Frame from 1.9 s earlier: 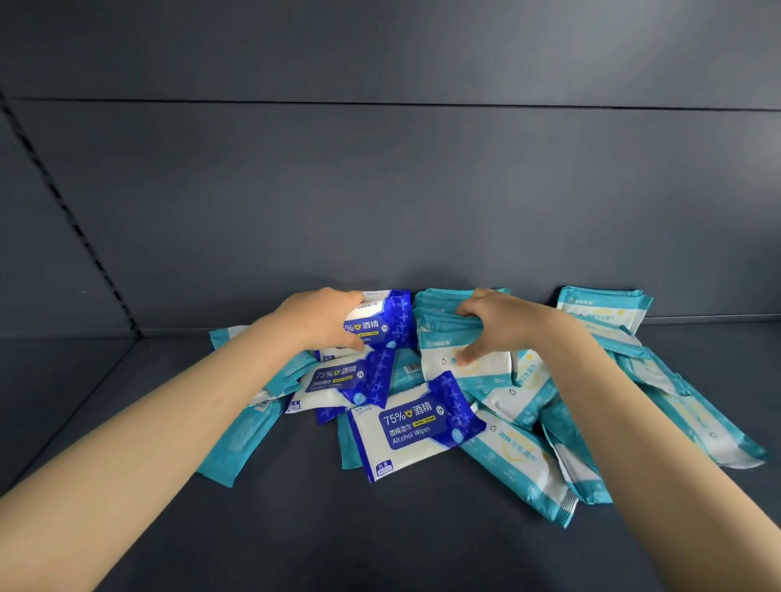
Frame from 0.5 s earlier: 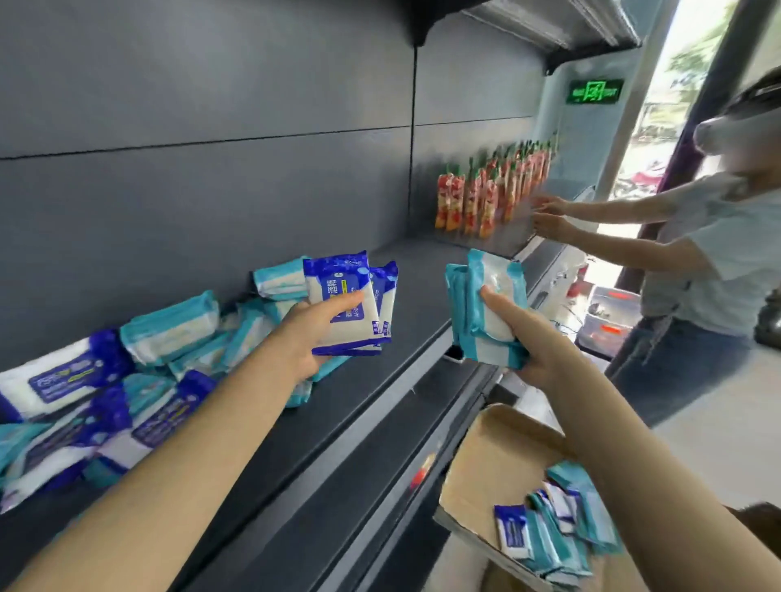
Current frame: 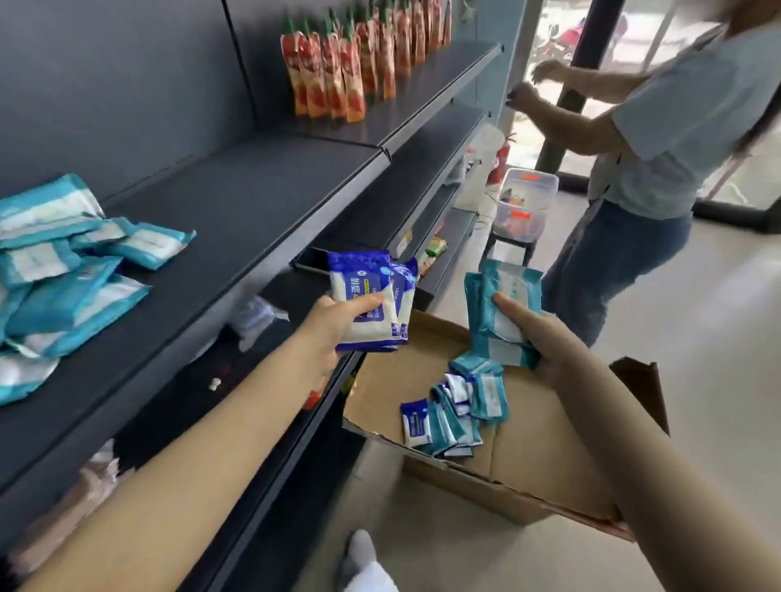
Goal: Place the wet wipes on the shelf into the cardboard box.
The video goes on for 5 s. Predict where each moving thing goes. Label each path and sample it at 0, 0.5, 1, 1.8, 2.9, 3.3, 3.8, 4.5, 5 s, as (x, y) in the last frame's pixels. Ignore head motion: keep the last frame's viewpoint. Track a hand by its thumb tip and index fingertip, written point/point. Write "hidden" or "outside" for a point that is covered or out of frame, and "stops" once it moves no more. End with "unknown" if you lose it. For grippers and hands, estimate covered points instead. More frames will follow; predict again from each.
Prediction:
bunch of blue and white wipe packs: (371, 302) (414, 330) (431, 363) (445, 377) (449, 334) hidden hidden hidden hidden
bunch of teal wipe packs: (504, 314) (516, 340) (499, 370) (487, 372) (475, 297) hidden hidden hidden hidden
left hand: (385, 296)/(375, 296) (421, 336)/(407, 342) (436, 372)/(429, 373) (436, 389)/(432, 391) (302, 267)/(302, 261) (43, 327)/(48, 308) outside outside outside
right hand: (493, 299)/(491, 311) (507, 333)/(510, 345) (491, 361)/(499, 369) (490, 365)/(502, 367) (404, 210)/(394, 214) (239, 211)/(222, 216) outside outside outside

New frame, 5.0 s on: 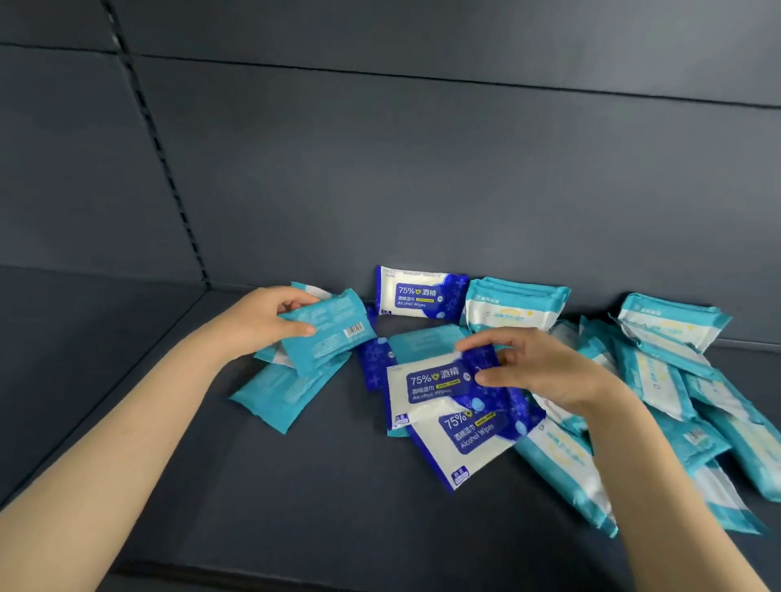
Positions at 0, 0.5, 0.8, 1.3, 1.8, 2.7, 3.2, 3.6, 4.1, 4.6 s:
bunch of teal wipe packs: (311, 344) (309, 353) (305, 351) (312, 368) (299, 361) (289, 372) (291, 358) (284, 340) (330, 336) outside
bunch of blue and white wipe packs: (454, 400) (475, 427) (467, 441) (475, 427) (464, 425) (458, 394) (427, 370) (430, 354) (512, 388) outside
left hand: (314, 329)/(323, 306) (322, 323)/(310, 310) (302, 318)/(299, 287) (333, 341)/(324, 315) (306, 318)/(302, 329) (303, 339)/(291, 331) (299, 329)/(292, 324) (290, 315)/(297, 322) (326, 298)/(342, 308) (746, 547)/(728, 521)
right hand: (475, 378)/(456, 349) (509, 386)/(529, 362) (486, 406)/(526, 438) (470, 406)/(542, 392) (447, 420)/(487, 419) (455, 380)/(492, 385) (421, 355)/(464, 360) (425, 348)/(475, 339) (511, 374)/(518, 369) outside

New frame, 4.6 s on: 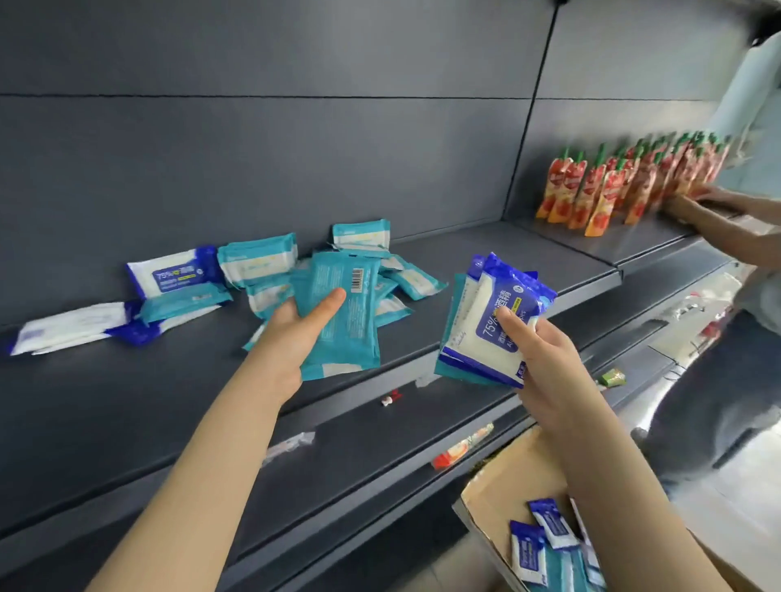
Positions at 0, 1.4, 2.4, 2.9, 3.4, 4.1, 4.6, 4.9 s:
bunch of teal wipe packs: (338, 314) (560, 520) (592, 591) stops
bunch of blue and white wipe packs: (494, 323) outside outside stops
bunch of teal and blue wipe packs: (177, 309) (177, 309) (177, 309) (177, 309) (177, 309) (177, 309) (199, 300) (200, 324)
left hand: (341, 287)/(343, 286) (564, 501)/(553, 513) (606, 547)/(587, 557) (614, 372)/(607, 377) (456, 254)/(447, 254) (148, 323)/(154, 319) (186, 285)/(185, 274) (193, 298)/(188, 303)
right hand: (500, 308)/(496, 316) (677, 589)/outside outside (736, 391)/(719, 387) (595, 244)/(578, 240) (298, 266)/(298, 262) (259, 252)/(268, 237) (254, 268)/(264, 255)

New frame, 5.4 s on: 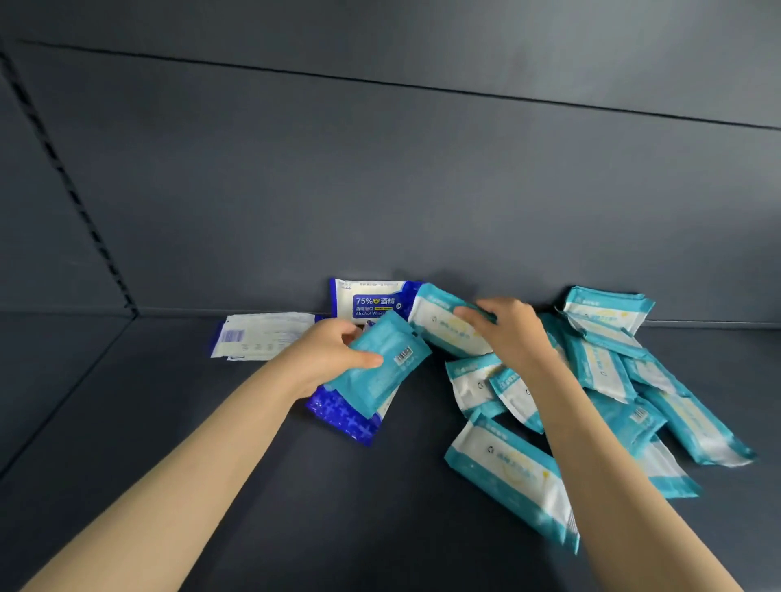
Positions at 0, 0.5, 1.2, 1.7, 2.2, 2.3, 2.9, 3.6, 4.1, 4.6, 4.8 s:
bunch of teal and blue wipe packs: (370, 375) (279, 356) (238, 382) (331, 360) outside outside outside outside outside stops
bunch of teal wipe packs: (454, 322) (418, 341) (378, 406) (537, 405) outside hidden outside outside outside outside hidden
left hand: (384, 361)/(374, 350) (293, 343)/(289, 329) (258, 358)/(246, 343) (340, 327)/(358, 335) outside outside outside outside outside outside outside
right hand: (456, 310)/(472, 331) (436, 308)/(444, 344) (357, 419)/(404, 380) (528, 391)/(537, 390) outside unknown

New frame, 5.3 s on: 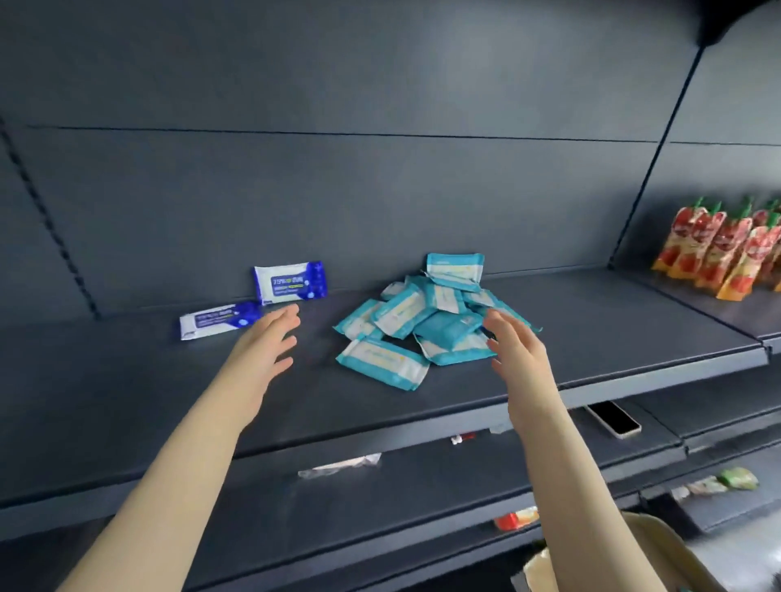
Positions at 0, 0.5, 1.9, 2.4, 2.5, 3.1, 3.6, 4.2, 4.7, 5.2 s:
bunch of blue and white wipe packs: (220, 320) (217, 313) (312, 262) (299, 274) (285, 267) (240, 318) (323, 341) outside outside outside
bunch of teal wipe packs: (403, 310) (393, 308) (345, 320) (373, 288) (380, 305) (379, 360) (481, 367) outside outside outside
left hand: (292, 311)/(296, 305) (215, 317)/(207, 307) (303, 269)/(306, 241) (293, 279)/(280, 270) (278, 275)/(261, 272) (253, 313)/(244, 319) (339, 336)/(348, 330) (695, 580)/(688, 565) outside outside
right hand: (490, 314)/(485, 309) (393, 300)/(403, 297) (347, 314)/(348, 310) (372, 281)/(367, 279) (379, 296)/(374, 296) (359, 351)/(373, 331) (475, 364)/(468, 358) outside outside outside

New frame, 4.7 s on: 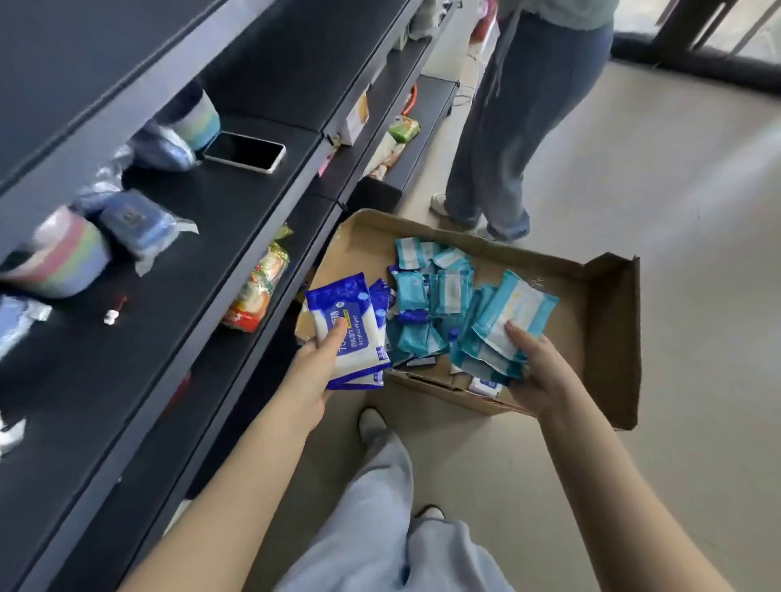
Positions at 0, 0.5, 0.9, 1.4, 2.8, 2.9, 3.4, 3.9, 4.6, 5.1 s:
bunch of blue and white wipe packs: (349, 331) (350, 321) (362, 329) (380, 343) (332, 362) (332, 362) hidden hidden hidden hidden
bunch of teal wipe packs: (504, 327) (479, 294) (446, 258) (443, 266) hidden hidden hidden hidden hidden hidden
left hand: (345, 316)/(347, 321) (352, 300)/(348, 305) (362, 308)/(360, 319) (386, 322)/(381, 329) outside outside outside outside outside outside
right hand: (502, 325)/(497, 323) (476, 279)/(477, 295) (440, 261)/(448, 267) (445, 266)/(459, 266) outside outside outside outside outside outside

